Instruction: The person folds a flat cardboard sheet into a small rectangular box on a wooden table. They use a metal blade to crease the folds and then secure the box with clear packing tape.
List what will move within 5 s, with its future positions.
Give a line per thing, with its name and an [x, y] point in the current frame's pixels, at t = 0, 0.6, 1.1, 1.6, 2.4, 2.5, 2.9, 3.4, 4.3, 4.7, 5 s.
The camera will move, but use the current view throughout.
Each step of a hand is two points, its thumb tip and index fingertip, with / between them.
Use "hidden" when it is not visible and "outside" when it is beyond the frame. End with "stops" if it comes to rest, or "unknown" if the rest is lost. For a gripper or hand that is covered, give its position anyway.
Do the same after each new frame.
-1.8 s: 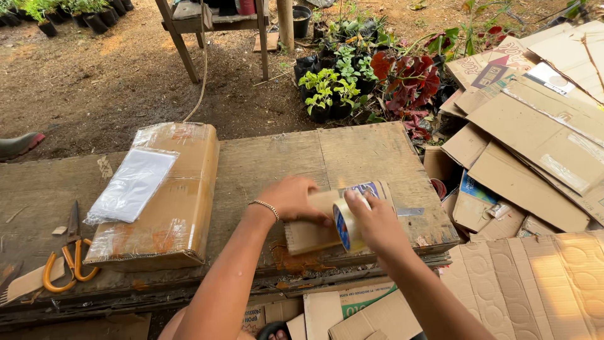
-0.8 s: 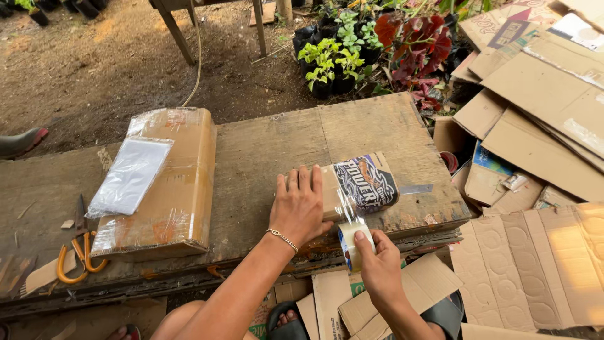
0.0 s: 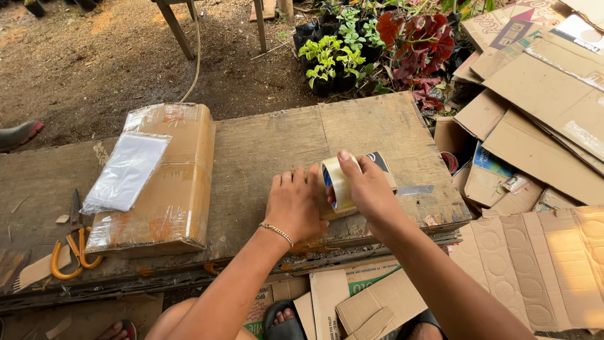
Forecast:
small printed cardboard box: [342, 194] [338, 188] [339, 200] [335, 189] [339, 190] [339, 200] [334, 196] [333, 191] [337, 203] [334, 193] [331, 188]
roll of clear packing tape: [340, 183] [357, 239] [356, 227] [339, 172] [357, 234] [360, 238] [349, 194] [349, 194] [354, 224] [342, 180] [344, 193]
left hand: [323, 226]/[314, 166] [323, 225]/[309, 165] [327, 220]/[321, 190] [331, 223]/[310, 157] [329, 225]/[309, 166] [331, 232]/[312, 187] [328, 204]/[308, 144] [328, 223]/[315, 167] [325, 219]/[324, 179] [329, 234]/[314, 160] [324, 221]/[312, 159]
right hand: [344, 156]/[336, 173] [360, 232]/[353, 231] [355, 202]/[347, 208] [340, 155]/[333, 165] [361, 223]/[354, 227] [367, 221]/[356, 228] [344, 158]/[341, 179] [355, 175]/[347, 180] [353, 196]/[346, 207] [339, 148]/[334, 172] [349, 185]/[343, 183]

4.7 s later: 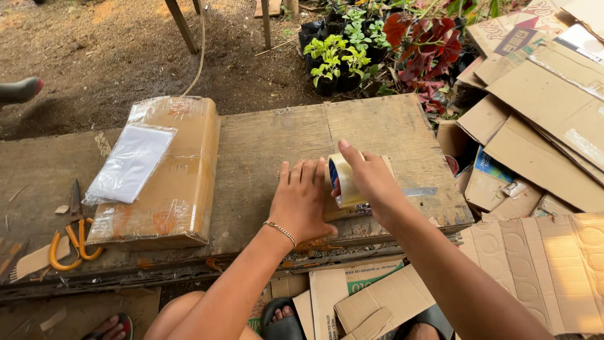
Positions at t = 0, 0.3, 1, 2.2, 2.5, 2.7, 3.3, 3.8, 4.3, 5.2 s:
small printed cardboard box: [338, 192] [335, 187] [339, 188] [338, 190] [338, 190] [338, 190] [338, 190] [338, 190] [337, 190] [362, 163]
roll of clear packing tape: [347, 179] [350, 192] [350, 255] [345, 259] [348, 262] [358, 266] [356, 269] [358, 270] [347, 295] [258, 193]
flat metal blade: [420, 192] [420, 192] [420, 192] [410, 192] [407, 182] [370, 221] [399, 225] [424, 204] stops
left hand: [332, 233]/[319, 158] [327, 220]/[317, 157] [329, 223]/[318, 158] [347, 243]/[321, 233] [347, 245]/[334, 228] [352, 242]/[356, 234] [350, 241]/[359, 237] [352, 243]/[361, 239] [360, 263]/[366, 271] [286, 199]/[291, 177]
right hand: [346, 147]/[339, 170] [355, 185]/[349, 182] [352, 239]/[348, 251] [416, 202]/[426, 199] [427, 193]/[424, 183] [392, 224]/[380, 214] [417, 218]/[411, 215] [416, 188]/[434, 152] [336, 232]/[329, 162] [350, 169]/[386, 137]

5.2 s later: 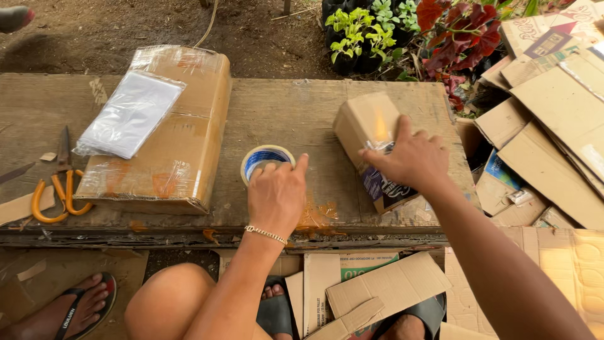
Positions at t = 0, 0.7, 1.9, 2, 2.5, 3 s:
small printed cardboard box: [379, 149] [381, 147] [360, 142] stops
left hand: [296, 177]/[304, 154] [332, 211]/[331, 172] [341, 237]/[342, 200] [342, 236]/[340, 199] [338, 203]/[327, 168] [353, 188]/[324, 160]
right hand: [365, 154]/[406, 125] [409, 165]/[411, 161] [367, 224]/[370, 202] [365, 226]/[366, 205] [384, 207]/[391, 187] [376, 212]/[378, 182]

